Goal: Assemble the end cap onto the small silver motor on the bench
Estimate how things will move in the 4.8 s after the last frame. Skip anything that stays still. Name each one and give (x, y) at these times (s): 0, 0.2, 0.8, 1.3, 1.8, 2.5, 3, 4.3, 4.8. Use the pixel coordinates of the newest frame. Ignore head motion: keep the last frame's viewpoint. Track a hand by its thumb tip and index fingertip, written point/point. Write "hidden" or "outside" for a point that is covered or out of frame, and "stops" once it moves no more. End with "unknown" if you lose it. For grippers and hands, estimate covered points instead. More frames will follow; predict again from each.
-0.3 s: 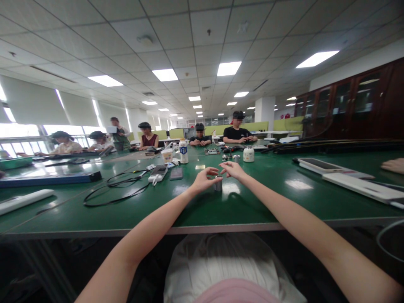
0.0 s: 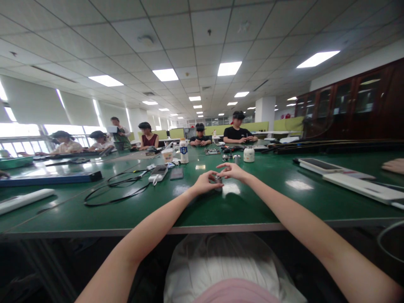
right hand: (217, 174)/(216, 169) (218, 180)/(216, 169) (217, 177)/(216, 169) (216, 176)/(214, 168) (216, 167)/(213, 163) (216, 178)/(214, 166) (227, 169)/(226, 167) (217, 173)/(217, 162) (216, 176)/(214, 168)

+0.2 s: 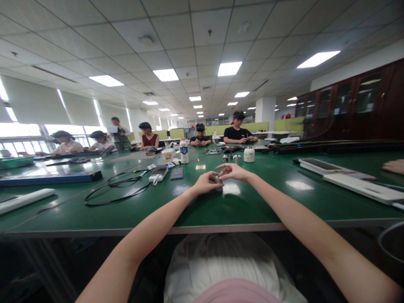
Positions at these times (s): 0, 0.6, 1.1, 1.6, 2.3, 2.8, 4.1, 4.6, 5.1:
right hand: (218, 180)/(216, 169) (217, 177)/(216, 169) (216, 176)/(214, 168) (217, 167)/(213, 163) (216, 178)/(215, 166) (228, 169)/(226, 167) (217, 173)/(218, 162) (216, 176)/(214, 168) (218, 175)/(213, 169)

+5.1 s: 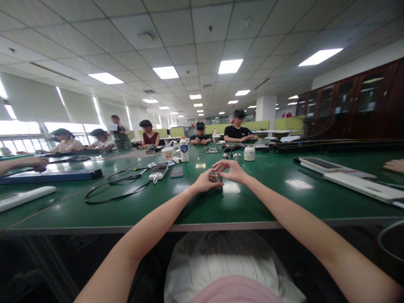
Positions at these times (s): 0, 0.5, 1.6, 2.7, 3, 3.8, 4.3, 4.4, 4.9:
right hand: (218, 173)/(213, 167) (217, 167)/(214, 163) (227, 171)/(226, 170) (216, 170)/(215, 164) (215, 170)/(215, 163) (227, 172)/(226, 170) (219, 170)/(219, 162) stops

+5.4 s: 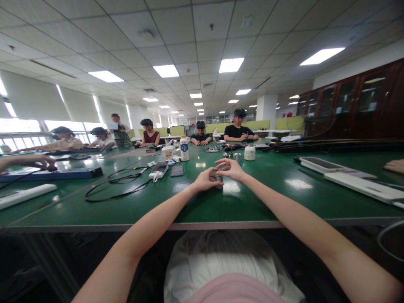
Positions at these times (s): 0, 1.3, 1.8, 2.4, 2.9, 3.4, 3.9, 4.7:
right hand: (215, 174)/(215, 163) (217, 172)/(216, 162) (216, 172)/(216, 162) (218, 161)/(216, 160) (221, 161)/(220, 159) (216, 173)/(217, 170) (228, 170)/(227, 170) (218, 172)/(218, 166)

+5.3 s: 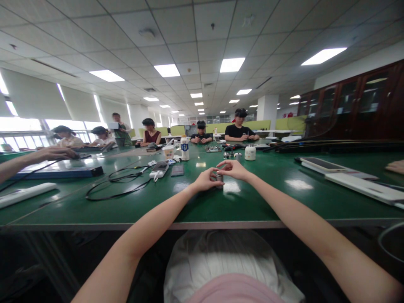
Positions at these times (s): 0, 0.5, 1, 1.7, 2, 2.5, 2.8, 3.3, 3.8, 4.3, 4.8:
right hand: (217, 173)/(218, 167) (217, 174)/(216, 166) (228, 169)/(226, 168) (217, 172)/(217, 165) (216, 173)/(216, 166) (220, 162)/(222, 159) (217, 175)/(217, 164) (229, 169)/(228, 169) (221, 169)/(220, 163) (222, 157)/(224, 159) (216, 176)/(216, 169)

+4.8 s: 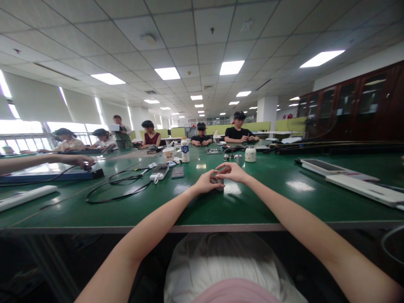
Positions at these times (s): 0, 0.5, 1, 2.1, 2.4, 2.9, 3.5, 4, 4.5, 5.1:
small silver motor: (220, 182) (220, 181) (220, 180) (218, 180) (218, 181) (217, 181) (219, 182) (219, 182) (220, 175) (217, 170)
left hand: (224, 187)/(220, 174) (224, 187)/(220, 174) (224, 188)/(220, 174) (223, 187)/(220, 177) (222, 187)/(219, 177) (223, 187)/(220, 176) (224, 186)/(220, 175) (224, 186)/(220, 177) (224, 180)/(221, 173) (217, 173)/(218, 166)
right hand: (216, 178)/(216, 171) (225, 168)/(224, 165) (229, 175)/(228, 174) (215, 172)/(217, 164) (214, 174)/(216, 167) (215, 175)/(215, 168) (218, 175)/(214, 168) (217, 175)/(215, 167) (220, 169)/(217, 171) (218, 172)/(215, 169)

